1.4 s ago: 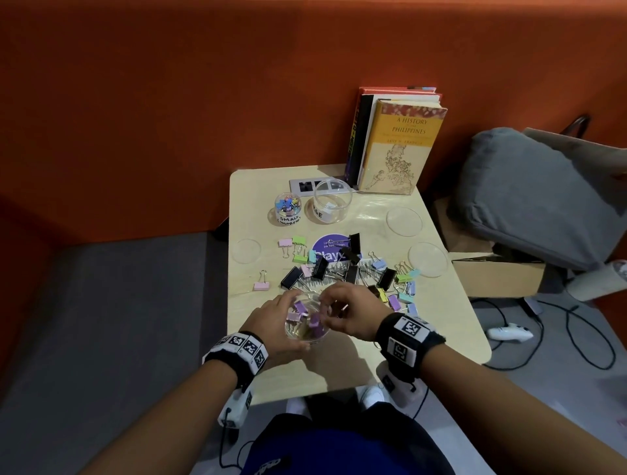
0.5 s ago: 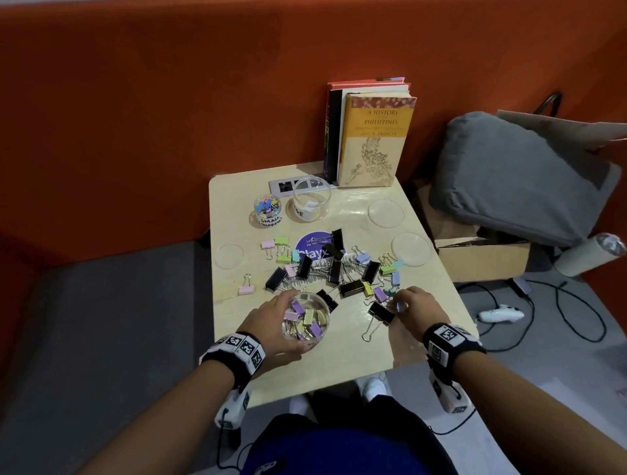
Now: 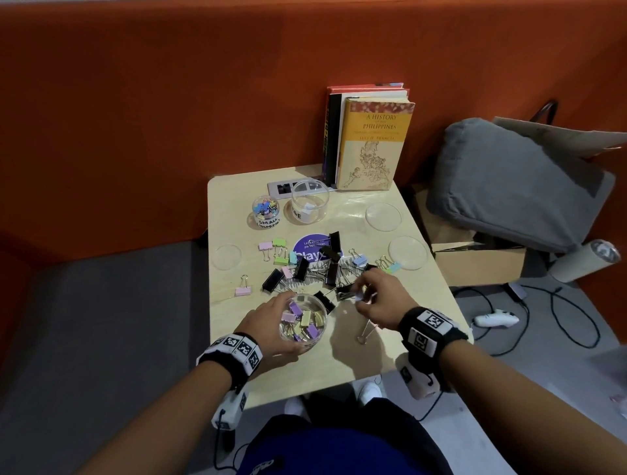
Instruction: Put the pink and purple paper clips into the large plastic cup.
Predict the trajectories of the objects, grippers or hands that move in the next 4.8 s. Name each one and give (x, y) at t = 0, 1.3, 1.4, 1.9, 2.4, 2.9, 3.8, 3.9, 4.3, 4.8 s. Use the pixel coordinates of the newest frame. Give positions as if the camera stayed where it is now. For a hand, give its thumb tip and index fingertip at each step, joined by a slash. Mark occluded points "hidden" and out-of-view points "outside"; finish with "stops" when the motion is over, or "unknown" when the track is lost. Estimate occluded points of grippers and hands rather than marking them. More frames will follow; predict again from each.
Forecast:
blue binder clip: (357, 297) (294, 325) (294, 325) (294, 324) (295, 324) hidden hidden hidden hidden hidden
mint binder clip: hidden hidden (391, 281) (389, 283) (387, 286) (304, 314) hidden hidden hidden hidden
pink binder clip: (243, 290) (243, 290) (243, 290) (243, 290) (243, 290) (243, 290) (242, 298) (242, 301) (277, 307) (302, 297)
left hand: (306, 350)/(294, 293) (302, 351)/(289, 297) (302, 351)/(289, 297) (303, 350)/(290, 296) (302, 351)/(291, 296) (302, 351)/(290, 295) (232, 310)/(241, 308) (231, 312)/(239, 312) (282, 310)/(284, 293) (260, 278)/(261, 278)
right hand: (360, 304)/(358, 296) (377, 294)/(387, 285) (385, 291)/(395, 287) (395, 294)/(400, 297) (384, 289)/(390, 287) (309, 307)/(309, 295) (307, 343)/(299, 289) (306, 343)/(300, 289) (301, 345)/(298, 288) (313, 335)/(315, 279)

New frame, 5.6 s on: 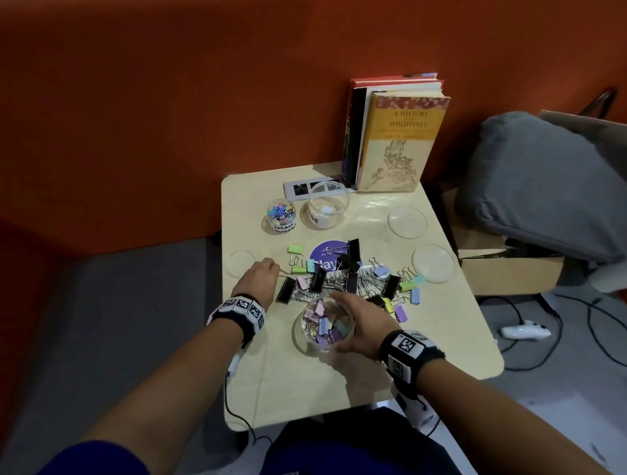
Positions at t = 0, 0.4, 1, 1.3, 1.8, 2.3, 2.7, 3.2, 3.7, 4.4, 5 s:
clear plastic cup of pastel binder clips: (325, 323) (327, 323) (335, 325) (332, 324) (328, 326) (325, 328) (326, 326) (321, 330) (320, 330) (318, 324) (306, 320)
pink binder clip: (303, 282) (303, 282) (303, 282) (303, 282) (303, 282) (295, 283) (314, 314) (312, 316) (312, 315) (310, 310) hidden
green binder clip: (299, 269) (299, 269) (299, 269) (299, 269) (299, 269) (299, 269) (299, 269) (303, 268) (304, 277) (307, 291) (286, 324)
left hand: (265, 280)/(274, 271) (261, 296)/(268, 285) (321, 330)/(320, 315) (301, 304)/(299, 303) (304, 287)/(301, 276) (299, 282)/(291, 275) (321, 320)/(315, 305) (285, 274)/(298, 265) (294, 274)/(284, 267) (307, 295)/(310, 281) (304, 347)/(301, 288)
right hand: (333, 349)/(332, 291) (333, 351)/(328, 291) (343, 345)/(326, 293) (341, 348)/(324, 294) (344, 349)/(330, 293) (337, 353)/(330, 296) (330, 354)/(327, 294) (330, 358)/(325, 299) (330, 356)/(326, 297) (328, 352)/(324, 294) (311, 351)/(305, 290)

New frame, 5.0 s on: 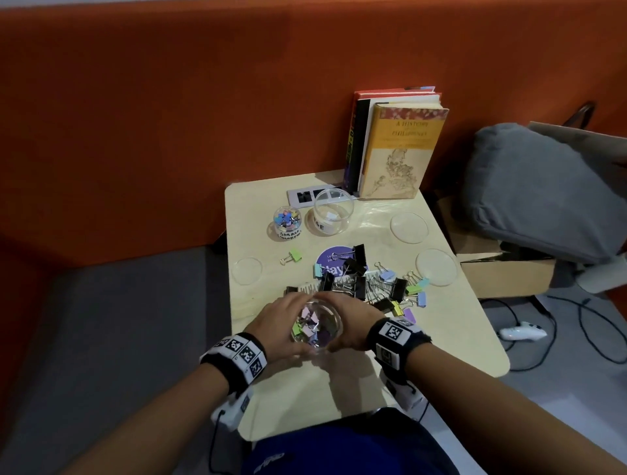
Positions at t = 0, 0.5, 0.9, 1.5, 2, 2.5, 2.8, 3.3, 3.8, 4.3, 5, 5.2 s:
clear plastic cup of pastel binder clips: (317, 324) (302, 324) (301, 325) (301, 325) (274, 327) (271, 324) (271, 325) (272, 324) (320, 328) (331, 324) stops
green binder clip: (297, 329) (284, 330) (283, 331) (282, 332) (255, 335) (251, 333) (252, 334) (252, 332) (299, 332) (310, 327) stops
light blue binder clip: (317, 270) (317, 270) (319, 271) (299, 304) (278, 337) (276, 334) (275, 335) (276, 336) (321, 339) (331, 334) (333, 333) hidden
green binder clip: (295, 256) (295, 256) (295, 256) (295, 256) (299, 255) (307, 265) (312, 271) (282, 319) (329, 322) (338, 319) (340, 318) hidden
yellow binder clip: (397, 309) (397, 309) (397, 309) (397, 309) (397, 309) (397, 309) (397, 309) (397, 309) (397, 309) (391, 307) (370, 301) (330, 321)
left hand: (317, 352)/(311, 293) (305, 347)/(296, 294) (304, 347)/(295, 295) (302, 348)/(293, 294) (277, 350)/(264, 298) (273, 349)/(260, 297) (272, 348)/(260, 296) (275, 349)/(262, 296) (319, 350)/(314, 296) (329, 344)/(327, 292) stops
right hand: (325, 356)/(316, 295) (321, 268)/(322, 263) (321, 274)/(320, 264) (304, 311)/(298, 304) (309, 268)/(294, 251) (324, 277)/(300, 270) (313, 277)/(299, 268) (306, 303)/(302, 297) (404, 297)/(405, 302) (396, 313)/(393, 310) (374, 314)/(381, 304) (348, 322)/(348, 305)

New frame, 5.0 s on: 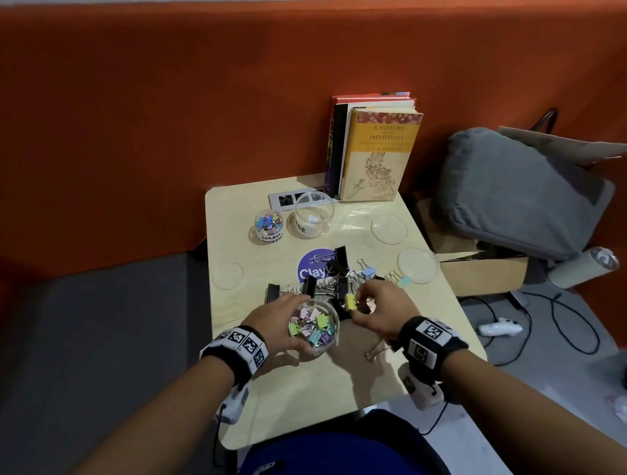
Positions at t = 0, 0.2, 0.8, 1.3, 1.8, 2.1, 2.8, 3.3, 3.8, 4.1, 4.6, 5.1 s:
clear plastic cup of pastel binder clips: (313, 326) (313, 325) (324, 325) (325, 324) (327, 322) stops
yellow binder clip: (351, 302) (311, 323) (310, 321) (312, 321) stops
purple binder clip: hidden hidden (394, 320) (392, 315) (350, 313) (341, 322) stops
blue binder clip: (402, 298) (402, 298) (402, 298) hidden hidden hidden (395, 294) (394, 285) (341, 336) stops
green binder clip: (394, 287) (394, 287) (394, 287) (394, 287) (394, 287) (394, 287) (394, 287) (392, 285) (390, 283) (389, 282) (383, 292) (386, 302)
left hand: (313, 348)/(309, 293) (312, 347)/(310, 293) (325, 345)/(319, 292) (325, 345)/(320, 293) stops
right hand: (354, 314)/(361, 305) (329, 323)/(329, 307) (400, 313)/(399, 309) (391, 314)/(401, 315) (352, 313)/(350, 304) (366, 301)/(367, 303) (395, 292)/(395, 293) (392, 285)/(394, 283) (375, 291)/(372, 290) (397, 285)/(391, 273) (393, 293)/(393, 290) (390, 303)/(396, 303)

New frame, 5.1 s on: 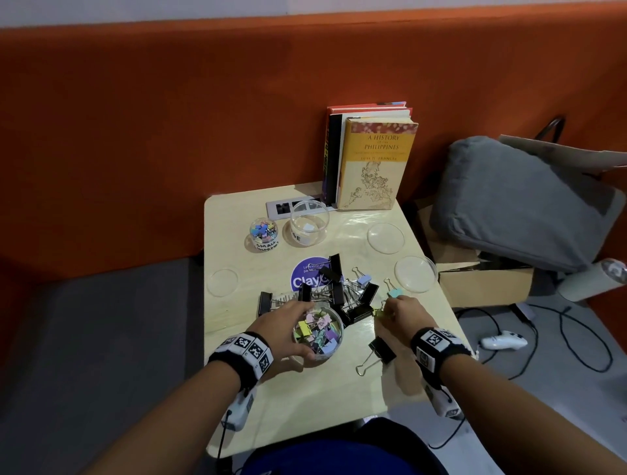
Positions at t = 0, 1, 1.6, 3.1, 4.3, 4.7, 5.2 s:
clear plastic cup of pastel binder clips: (318, 332) (318, 333) (321, 331) (340, 339) (341, 343) (338, 339) (333, 336)
green binder clip: (379, 312) (326, 347) (326, 347) (347, 355) hidden hidden hidden
small yellow binder clip: hidden (379, 310) (379, 310) (385, 305) (343, 320) hidden hidden
left hand: (316, 352)/(315, 300) (317, 353)/(315, 300) (317, 351)/(315, 300) (334, 359)/(336, 306) (337, 323)/(337, 304) (332, 323)/(333, 321) (260, 240)/(260, 240)
right hand: (383, 314)/(389, 314) (396, 297)/(391, 292) (389, 297)/(390, 296) (398, 309)/(393, 307) (350, 325)/(352, 319) (334, 339)/(337, 309) (339, 360)/(334, 301)

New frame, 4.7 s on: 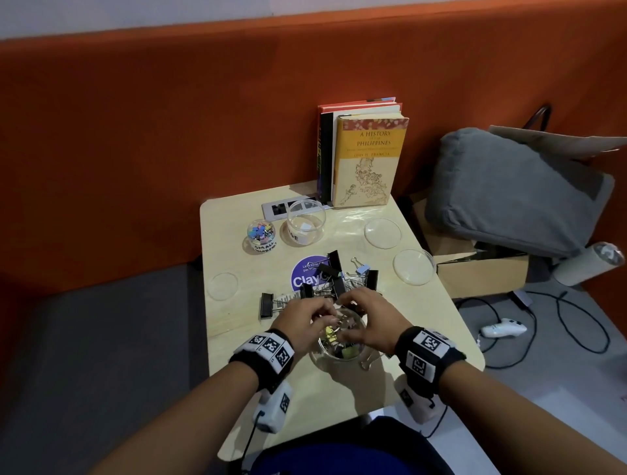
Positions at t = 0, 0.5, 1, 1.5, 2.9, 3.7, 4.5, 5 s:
clear plastic cup of pastel binder clips: (342, 335) (336, 333) (334, 332) (336, 329) (324, 324) stops
green binder clip: hidden hidden hidden (342, 346) (330, 339) stops
left hand: (335, 320)/(335, 318) (259, 241)/(259, 242) (244, 227)/(249, 228) (334, 345)/(337, 300) (320, 338)/(320, 292) stops
right hand: (338, 336)/(339, 306) (344, 356)/(335, 298) (342, 352)/(334, 296) (346, 358)/(345, 294) (355, 275)/(362, 276) (363, 270)/(365, 271) (353, 273)/(353, 269) (335, 325)/(331, 312)

